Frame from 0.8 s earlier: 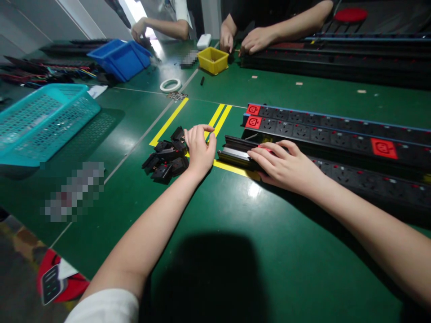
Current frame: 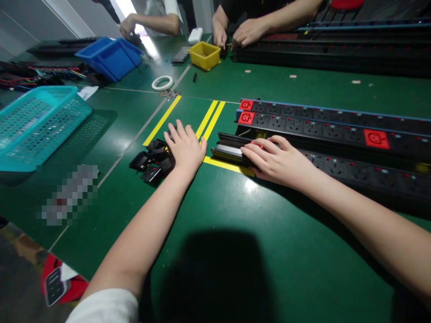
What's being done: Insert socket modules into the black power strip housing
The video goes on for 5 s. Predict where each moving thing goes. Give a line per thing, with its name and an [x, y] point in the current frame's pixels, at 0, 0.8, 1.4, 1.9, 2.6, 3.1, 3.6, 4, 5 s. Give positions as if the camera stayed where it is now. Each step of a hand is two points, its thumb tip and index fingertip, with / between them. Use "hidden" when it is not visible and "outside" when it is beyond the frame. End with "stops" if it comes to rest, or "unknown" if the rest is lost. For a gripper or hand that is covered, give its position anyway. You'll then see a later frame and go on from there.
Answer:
black socket module: hidden [204, 135] [205, 140] [206, 140] [209, 140] [214, 142] [214, 142] [215, 142] [240, 148]
left hand: [203, 141]/[194, 127] [203, 140]/[209, 133] [203, 133]/[201, 126] [202, 131]/[203, 133] [203, 128]/[210, 131] [207, 128]/[214, 135] [209, 129]/[216, 133] [212, 132]/[216, 132] [243, 162]/[233, 144]
right hand: [255, 163]/[243, 151] [254, 164]/[243, 151] [253, 165]/[243, 152] [253, 164]/[244, 151] [254, 165]/[243, 151] [254, 164]/[243, 151] [255, 163]/[249, 139] [253, 164]/[250, 140] [254, 164]/[250, 136]

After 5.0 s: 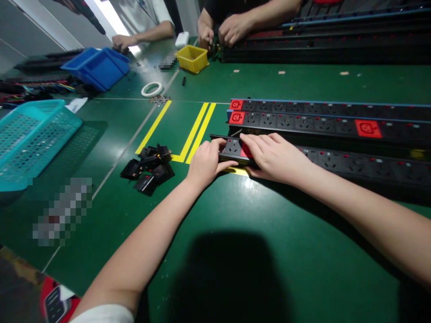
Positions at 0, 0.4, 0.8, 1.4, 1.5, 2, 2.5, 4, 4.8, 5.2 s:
black socket module: [232, 148] [234, 148] [234, 148] [239, 150] [239, 149] [241, 147] [242, 145] [242, 154] stops
black socket module: hidden hidden hidden hidden hidden hidden hidden [183, 137] [198, 137] [199, 137]
left hand: [237, 163]/[226, 145] [236, 164]/[229, 140] [235, 163]/[228, 141] [234, 161]/[242, 148] [235, 162]/[243, 147] [200, 141]/[201, 132] [201, 141]/[197, 136] [188, 138]/[183, 131] [211, 142]/[197, 128] [208, 139]/[193, 129]
right hand: [248, 163]/[241, 136] [247, 163]/[242, 135] [247, 163]/[242, 135] [247, 163]/[241, 136] [247, 163]/[241, 135] [248, 164]/[240, 137] [249, 164]/[234, 147] stops

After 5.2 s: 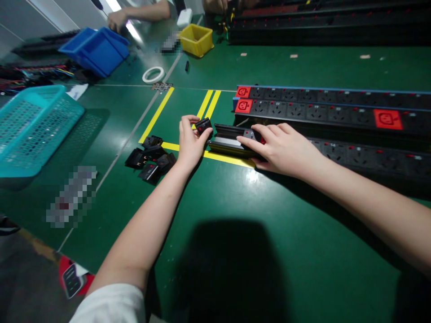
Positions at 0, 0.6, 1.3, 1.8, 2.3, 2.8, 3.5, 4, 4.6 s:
black socket module: [203, 127] [203, 130] [207, 137] [213, 137] [216, 138] [223, 139] [234, 141] [236, 141] [243, 144]
left hand: [213, 129]/[196, 118] [203, 122]/[197, 117] [199, 124]/[205, 126] [206, 126]/[212, 126] [214, 130]/[213, 124] [221, 135]/[213, 128] [234, 159]/[228, 131] [234, 155]/[229, 129] [236, 155]/[236, 140]
right hand: [254, 156]/[239, 137] [252, 158]/[248, 127] stops

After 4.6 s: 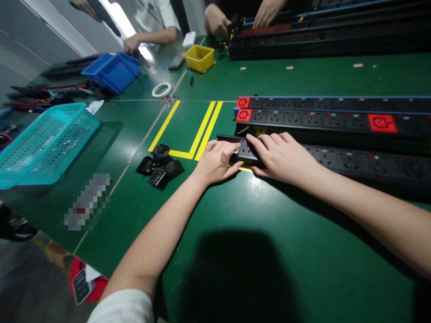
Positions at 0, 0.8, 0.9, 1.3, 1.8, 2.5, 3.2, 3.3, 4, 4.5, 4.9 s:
black socket module: hidden hidden hidden [188, 144] [197, 146] [199, 148] [199, 139] [203, 141] [200, 137] [184, 133] [196, 136]
left hand: [238, 161]/[238, 146] [171, 141]/[165, 149] [174, 138]/[172, 145] [182, 135]/[186, 141] [191, 137]/[192, 137] [201, 157]/[197, 140] [204, 139]/[200, 130] [203, 136]/[199, 127] [181, 130]/[191, 132] [169, 126]/[178, 130] [199, 129]/[190, 128]
right hand: [252, 163]/[249, 136] [254, 163]/[249, 135] [254, 163]/[249, 135] [253, 164]/[236, 144] stops

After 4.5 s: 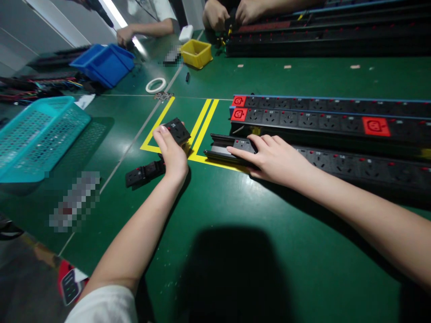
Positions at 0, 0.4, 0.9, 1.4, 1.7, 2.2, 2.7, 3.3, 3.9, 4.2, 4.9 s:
black socket module: [176, 132] [189, 135] [200, 140] [203, 143] [203, 143] [205, 142] [210, 143] [214, 145] [219, 146] [223, 147] [225, 147]
left hand: [160, 124]/[170, 128] [192, 128]/[184, 127] [199, 128]/[200, 128] [200, 130]/[203, 130] [201, 131]/[205, 132] [200, 131]/[204, 132] [202, 132]/[208, 132] [210, 138]/[211, 132] [214, 142]/[212, 143] [227, 156]/[216, 148] [224, 163]/[221, 137]
right hand: [247, 165]/[229, 147] [248, 165]/[228, 146] [248, 164]/[229, 147] [248, 164]/[229, 147] [247, 164]/[229, 147] [247, 164]/[228, 147] [248, 165]/[229, 146] [248, 164]/[232, 139] [248, 164]/[236, 135] stops

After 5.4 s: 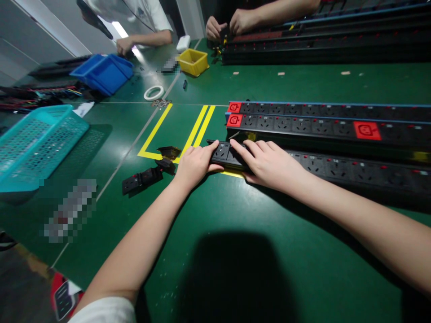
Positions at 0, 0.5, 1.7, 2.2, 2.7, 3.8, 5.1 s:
black socket module: [221, 152] [221, 152] [231, 149] hidden hidden hidden hidden
black socket module: [169, 153] [169, 153] [169, 153] hidden hidden [192, 148] [199, 151]
red socket module: hidden hidden [291, 157] [298, 161] [305, 164] stops
left hand: [222, 169]/[217, 143] [222, 168]/[215, 150] [201, 150]/[201, 139] [199, 148]/[201, 143] [196, 149]/[199, 144] [202, 143]/[197, 141] [199, 142]/[201, 142]
right hand: [245, 169]/[233, 141] [244, 168]/[233, 140] [242, 179]/[224, 156] [237, 179]/[227, 156] stops

